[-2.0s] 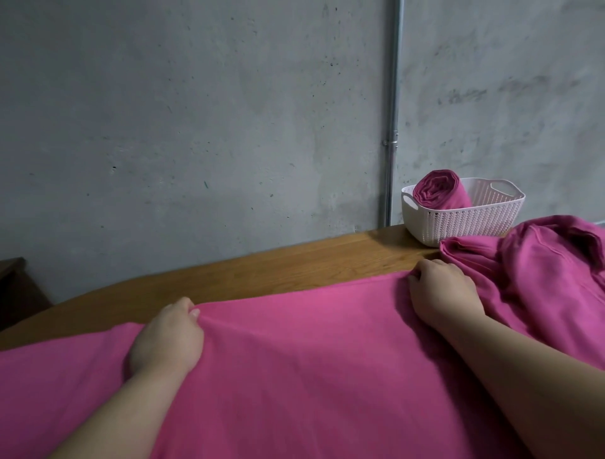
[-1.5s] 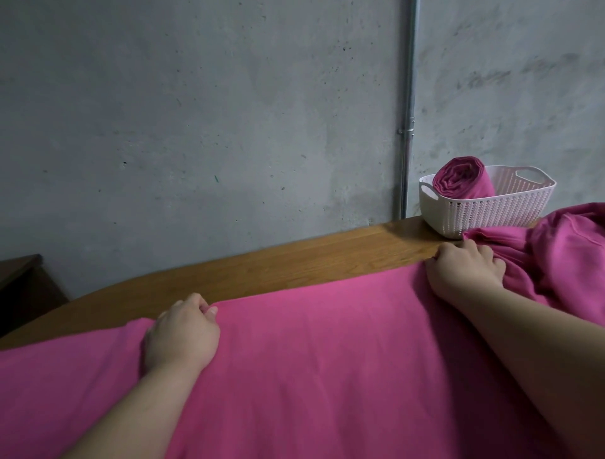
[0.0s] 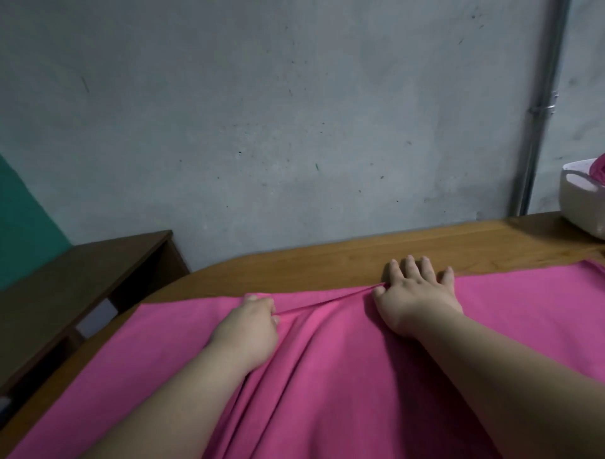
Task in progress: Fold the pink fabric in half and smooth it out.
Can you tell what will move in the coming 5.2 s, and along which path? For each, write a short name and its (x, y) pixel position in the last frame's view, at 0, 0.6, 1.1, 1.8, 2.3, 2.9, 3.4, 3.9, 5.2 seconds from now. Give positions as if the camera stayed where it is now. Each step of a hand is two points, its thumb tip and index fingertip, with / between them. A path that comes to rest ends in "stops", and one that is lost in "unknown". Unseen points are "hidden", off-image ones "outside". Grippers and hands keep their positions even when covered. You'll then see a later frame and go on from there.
large pink fabric sheet: (345, 388) (335, 384) (339, 377) (309, 380) (306, 378) (284, 382) (285, 377) (259, 378) (226, 382)
left hand: (275, 312)/(271, 320) (275, 297)/(265, 310) (284, 291)/(266, 302) (272, 287)/(263, 295) (280, 290)/(262, 296) (196, 309)/(197, 313) (204, 293)/(191, 303) (206, 294)/(193, 303) (117, 313)/(130, 307)
right hand: (379, 281)/(395, 256) (377, 281)/(394, 255) (377, 281)/(393, 266) (304, 281)/(306, 285) (282, 286)/(294, 269) (278, 288)/(289, 277) (282, 285)/(287, 279) (218, 288)/(237, 267) (213, 288)/(228, 283)

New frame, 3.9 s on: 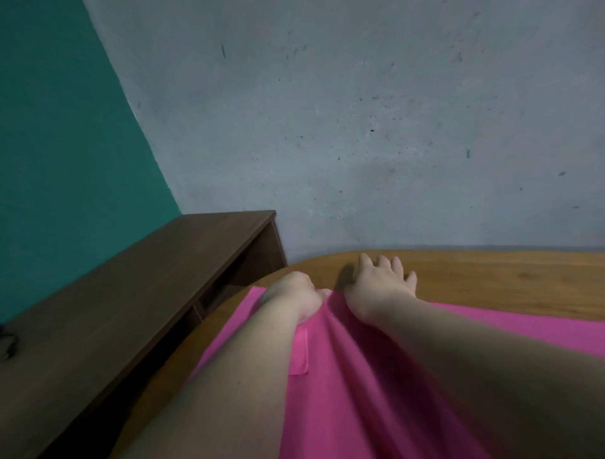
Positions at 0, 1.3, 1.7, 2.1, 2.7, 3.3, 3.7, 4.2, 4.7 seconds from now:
large pink fabric sheet: (392, 402) (351, 396) (352, 393) (355, 397) (371, 400) (399, 411) (440, 427) (507, 432) (531, 416)
left hand: (329, 288)/(310, 294) (237, 292)/(249, 287) (244, 288)/(246, 289) (259, 278)/(264, 285) (250, 283)/(253, 288) (324, 281)/(326, 269) (391, 317)/(372, 285) (423, 305)/(416, 295) (424, 302)/(400, 304)
right hand: (347, 284)/(363, 263) (340, 283)/(348, 278) (342, 283)/(352, 276) (341, 284)/(353, 277) (349, 283)/(358, 278) (405, 297)/(421, 294) (483, 308)/(489, 307) outside outside

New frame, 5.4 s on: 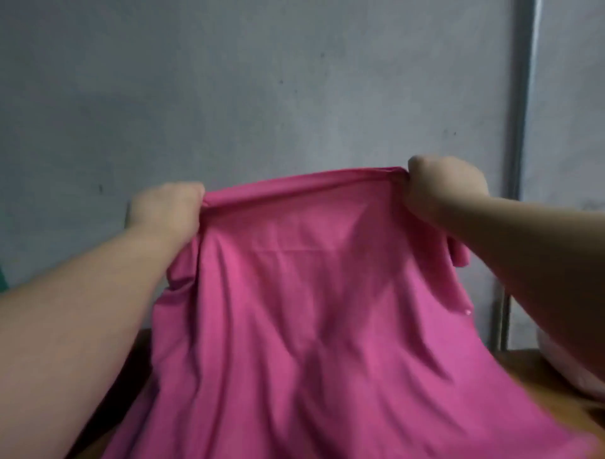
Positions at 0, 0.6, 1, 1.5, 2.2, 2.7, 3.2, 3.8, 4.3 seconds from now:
large pink fabric sheet: (317, 331) (242, 409) outside outside outside outside outside outside outside
left hand: (194, 206)/(195, 211) outside outside outside outside unknown
right hand: (399, 173)/(416, 183) outside outside outside outside unknown

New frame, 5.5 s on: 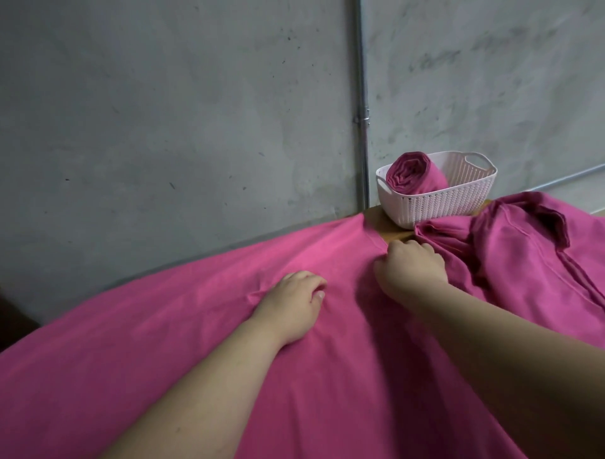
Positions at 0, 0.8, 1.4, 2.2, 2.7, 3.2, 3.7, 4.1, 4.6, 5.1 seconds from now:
large pink fabric sheet: (288, 388) (317, 319) (321, 313) (321, 312) (323, 315) (331, 318) (326, 315) (320, 314) (299, 312) (306, 310)
left hand: (320, 292)/(325, 284) (350, 218)/(350, 217) (350, 213)/(348, 214) (351, 207)/(343, 214) (349, 207)/(342, 215) (354, 206)/(347, 216) (358, 206)/(349, 215) (351, 205)/(341, 212) (307, 222)/(304, 229) (351, 218)/(344, 208)
right hand: (384, 262)/(394, 257) (396, 253)/(401, 247) (398, 251)/(402, 245) (397, 246)/(404, 242) (404, 247)/(407, 241) (397, 247)/(403, 244) (351, 262)/(360, 254) (354, 263)/(377, 233) stops

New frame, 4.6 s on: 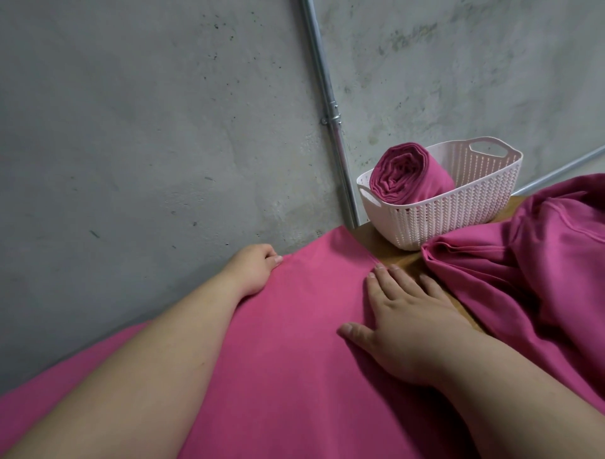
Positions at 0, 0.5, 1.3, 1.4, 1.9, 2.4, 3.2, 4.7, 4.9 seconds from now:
large pink fabric sheet: (274, 397) (281, 397) (281, 403) (283, 405) (225, 430) (144, 423) (193, 422) (168, 452) outside
left hand: (279, 257)/(275, 266) (332, 246)/(323, 233) (325, 280)/(297, 255) (325, 279)/(298, 252) (267, 318)/(243, 288) (233, 312)/(241, 285) (188, 302)/(182, 315) (145, 334)/(140, 313) (112, 375)/(106, 339)
right hand: (339, 319)/(368, 265) (340, 320)/(366, 266) (342, 319)/(367, 266) (340, 319)/(365, 266) (337, 335)/(367, 272) (234, 299)/(262, 288) (223, 306)/(252, 269) (193, 332)/(223, 287) (190, 333)/(222, 287)

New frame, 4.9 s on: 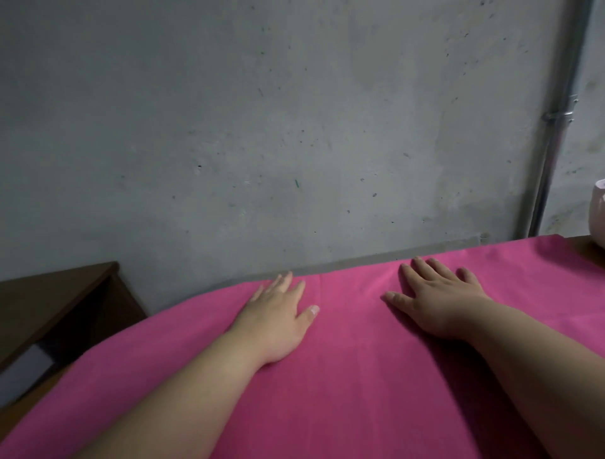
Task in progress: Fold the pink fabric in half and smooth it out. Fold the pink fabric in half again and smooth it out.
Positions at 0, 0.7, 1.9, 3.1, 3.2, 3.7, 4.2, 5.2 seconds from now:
large pink fabric sheet: (331, 393) (276, 429) (255, 417) (248, 417) (250, 419) outside hidden hidden
left hand: (314, 302)/(301, 272) (265, 319)/(260, 292) (134, 306)/(135, 317) (178, 289)/(180, 281) (223, 310)/(224, 292) outside/(247, 413) unknown
right hand: (384, 289)/(404, 258) (278, 309)/(298, 286) (253, 320)/(265, 304) (253, 318)/(270, 299) (253, 319)/(269, 305) outside unknown

